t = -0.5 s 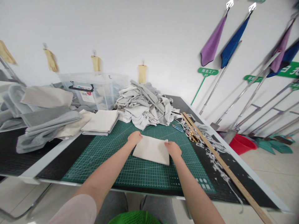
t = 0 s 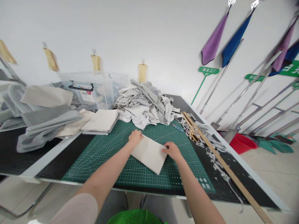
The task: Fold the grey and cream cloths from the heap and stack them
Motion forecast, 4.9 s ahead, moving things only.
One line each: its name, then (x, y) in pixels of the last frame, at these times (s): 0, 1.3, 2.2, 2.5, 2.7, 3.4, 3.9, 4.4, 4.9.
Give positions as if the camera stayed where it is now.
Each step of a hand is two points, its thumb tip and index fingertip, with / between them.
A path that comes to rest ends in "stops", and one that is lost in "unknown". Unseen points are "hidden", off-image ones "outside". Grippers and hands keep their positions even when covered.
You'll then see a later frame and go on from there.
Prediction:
folded cream cloth: (150, 154) (134, 154) (134, 150) (135, 148) (136, 144) (92, 85) (101, 118) stops
left hand: (142, 136)/(141, 136) (127, 175)/(142, 164) (134, 164)/(141, 155) (130, 160)/(138, 155) (129, 153)/(134, 149) (92, 103)/(96, 92) (99, 126)/(107, 121) (94, 127)/(103, 122) (98, 128)/(105, 124)
right hand: (163, 150)/(165, 148) (155, 158)/(160, 148) (145, 171)/(143, 152) (149, 160)/(148, 149) (153, 154)/(151, 147) (153, 152)/(148, 152) (153, 153)/(147, 154) stops

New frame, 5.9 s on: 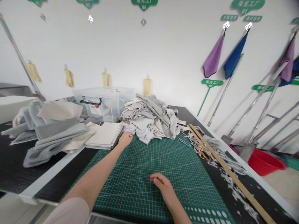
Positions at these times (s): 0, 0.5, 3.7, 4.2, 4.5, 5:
grey cloth with pale underside: hidden hidden (138, 112) (144, 131) (148, 145) (158, 179)
left hand: (132, 136)/(134, 135) (151, 141)/(148, 137) (125, 87)/(130, 87) unknown
right hand: (154, 178)/(151, 178) (154, 178)/(151, 178) (154, 180)/(150, 180) (155, 179)/(150, 179) (154, 180)/(150, 180) (174, 171)/(167, 161)

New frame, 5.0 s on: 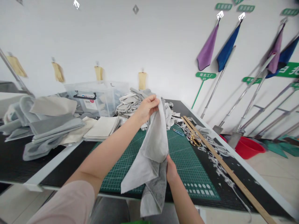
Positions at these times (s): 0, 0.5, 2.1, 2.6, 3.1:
grey cloth with pale underside: (152, 159) (153, 167) (165, 148) (146, 150) (131, 151)
left hand: (161, 100)/(158, 103) (162, 137)/(162, 137) (105, 104)/(110, 99) unknown
right hand: (166, 154)/(160, 147) (162, 146)/(160, 146) (245, 137)/(238, 127) unknown

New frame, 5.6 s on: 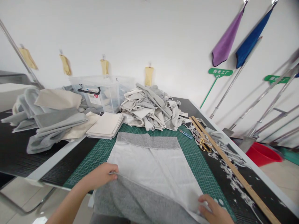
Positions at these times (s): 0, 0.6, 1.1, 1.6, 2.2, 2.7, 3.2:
grey cloth with pale underside: (149, 174) (148, 173) (148, 169) (149, 171) (143, 168) (148, 171) (142, 171)
left hand: (115, 177)/(115, 180) (132, 140)/(133, 141) (132, 116)/(131, 115) (164, 141)/(166, 140) (171, 173)/(172, 176) unknown
right hand: (201, 200)/(198, 198) (186, 177)/(186, 179) (186, 175)/(186, 178) (186, 175)/(186, 176) (185, 175)/(187, 179) (187, 177)/(190, 180) (187, 169)/(191, 171)

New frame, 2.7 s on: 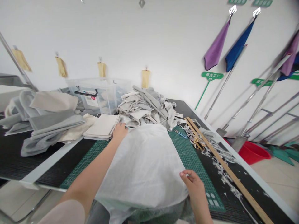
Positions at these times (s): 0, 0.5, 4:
grey cloth with pale underside: (145, 169) (138, 169) (151, 173)
right hand: (181, 173)/(183, 176) (179, 164)/(183, 166) (248, 165)/(246, 163)

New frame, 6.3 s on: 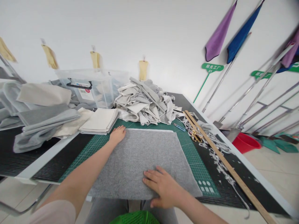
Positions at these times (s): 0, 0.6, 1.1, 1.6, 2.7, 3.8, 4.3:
grey cloth with pale underside: (146, 162) (150, 159) (161, 161) (161, 160) (166, 154) (150, 156) (147, 149)
left hand: (125, 131)/(126, 128) (126, 135)/(126, 130) (127, 146)/(130, 142) (127, 147)/(130, 142) (136, 163)/(142, 160) (132, 85)/(131, 87) (111, 158)/(116, 161)
right hand: (153, 203)/(144, 177) (181, 165)/(173, 163) (175, 202)/(161, 183) (162, 198)/(151, 192) (175, 180)/(174, 175) (200, 93)/(195, 98) (204, 153)/(198, 153)

